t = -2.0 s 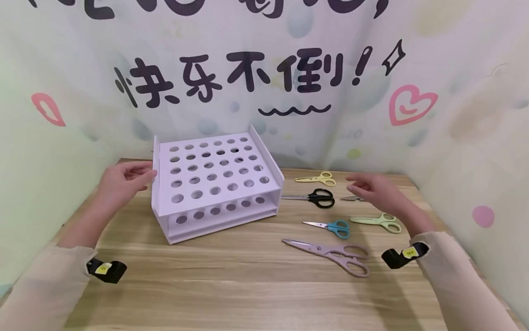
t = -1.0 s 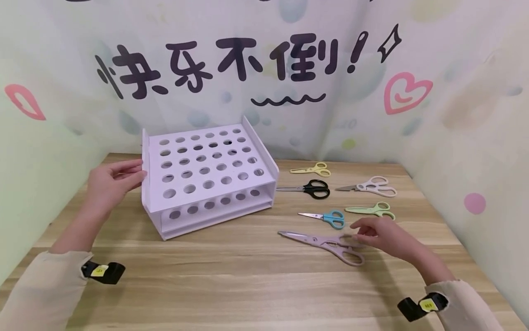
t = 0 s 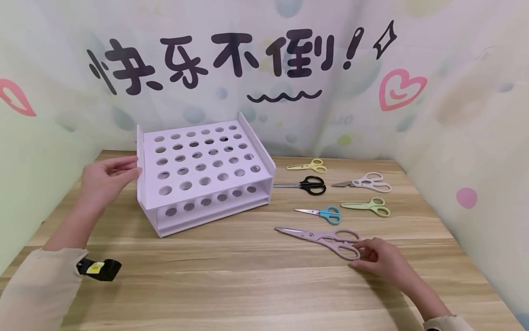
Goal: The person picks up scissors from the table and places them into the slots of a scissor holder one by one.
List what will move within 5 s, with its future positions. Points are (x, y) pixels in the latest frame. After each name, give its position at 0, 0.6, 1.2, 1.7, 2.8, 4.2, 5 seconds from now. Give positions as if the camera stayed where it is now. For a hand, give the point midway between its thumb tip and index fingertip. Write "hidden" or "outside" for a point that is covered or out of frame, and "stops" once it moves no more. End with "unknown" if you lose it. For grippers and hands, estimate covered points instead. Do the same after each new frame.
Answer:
large pink scissors: (321, 238) (320, 238) (321, 237) (322, 230) (318, 204) (278, 158) (262, 122)
right hand: (350, 254) (347, 254) (349, 252) (353, 239) (351, 195) (295, 128) (274, 81)

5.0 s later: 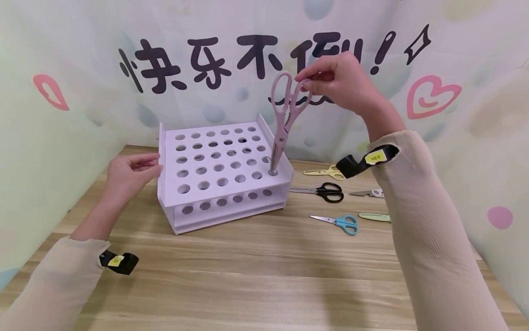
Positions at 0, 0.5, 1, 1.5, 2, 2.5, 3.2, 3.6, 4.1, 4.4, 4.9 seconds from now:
large pink scissors: (283, 126) (273, 119) (278, 120) (274, 132) (270, 145) stops
right hand: (299, 85) (289, 81) (294, 84) (286, 100) (279, 111) (272, 113) (275, 112) (282, 110) (299, 129) (313, 146) (330, 177)

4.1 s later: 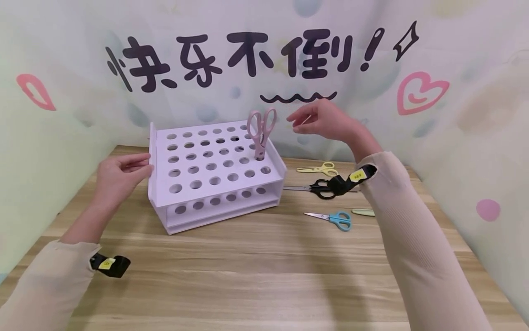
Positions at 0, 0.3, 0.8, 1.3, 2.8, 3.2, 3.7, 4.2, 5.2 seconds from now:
right hand: (290, 127) (304, 144) (323, 173) (336, 201) (344, 224) (344, 223) (345, 224) (346, 222) (353, 215)

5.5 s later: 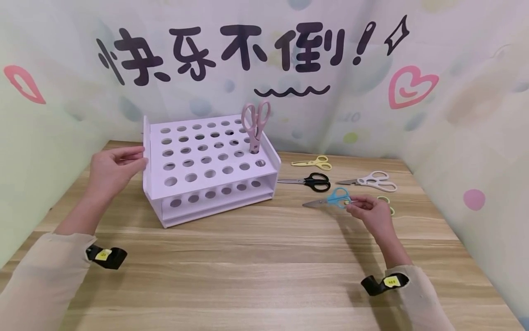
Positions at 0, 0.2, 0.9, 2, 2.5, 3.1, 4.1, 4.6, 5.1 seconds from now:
small blue scissors: (330, 200) (329, 196) (323, 186) (255, 139) (234, 136) (226, 135) (225, 151) (222, 153) (223, 156)
right hand: (347, 202) (346, 196) (338, 179) (270, 120) (245, 115) (235, 116) (228, 138) (227, 141) (226, 145)

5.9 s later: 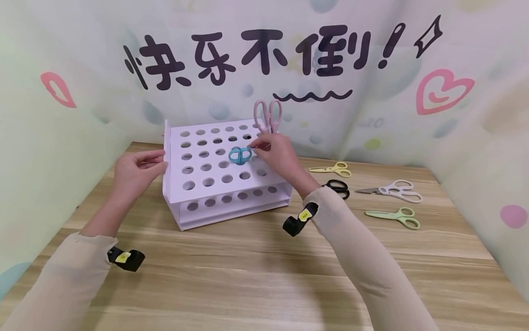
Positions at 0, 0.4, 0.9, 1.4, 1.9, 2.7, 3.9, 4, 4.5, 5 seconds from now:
right hand: (251, 149) (270, 147) (306, 151) (336, 171) (343, 189) (342, 193) (339, 196) (339, 196) (345, 190) (347, 181)

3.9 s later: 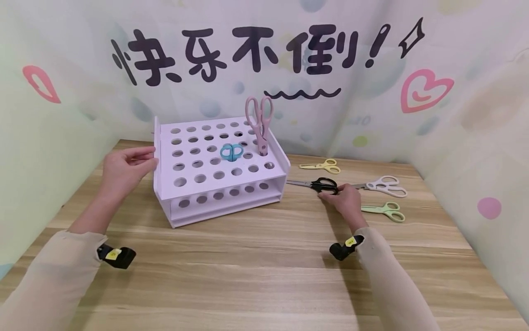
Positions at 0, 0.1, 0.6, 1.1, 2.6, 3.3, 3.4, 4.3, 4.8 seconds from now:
black-handled scissors: (312, 185) (312, 184) (318, 181) (318, 174) (312, 166) (295, 162) (291, 162) (242, 142) (227, 135)
right hand: (329, 192) (329, 192) (334, 186) (336, 177) (329, 147) (309, 137) (304, 135) (253, 109) (238, 99)

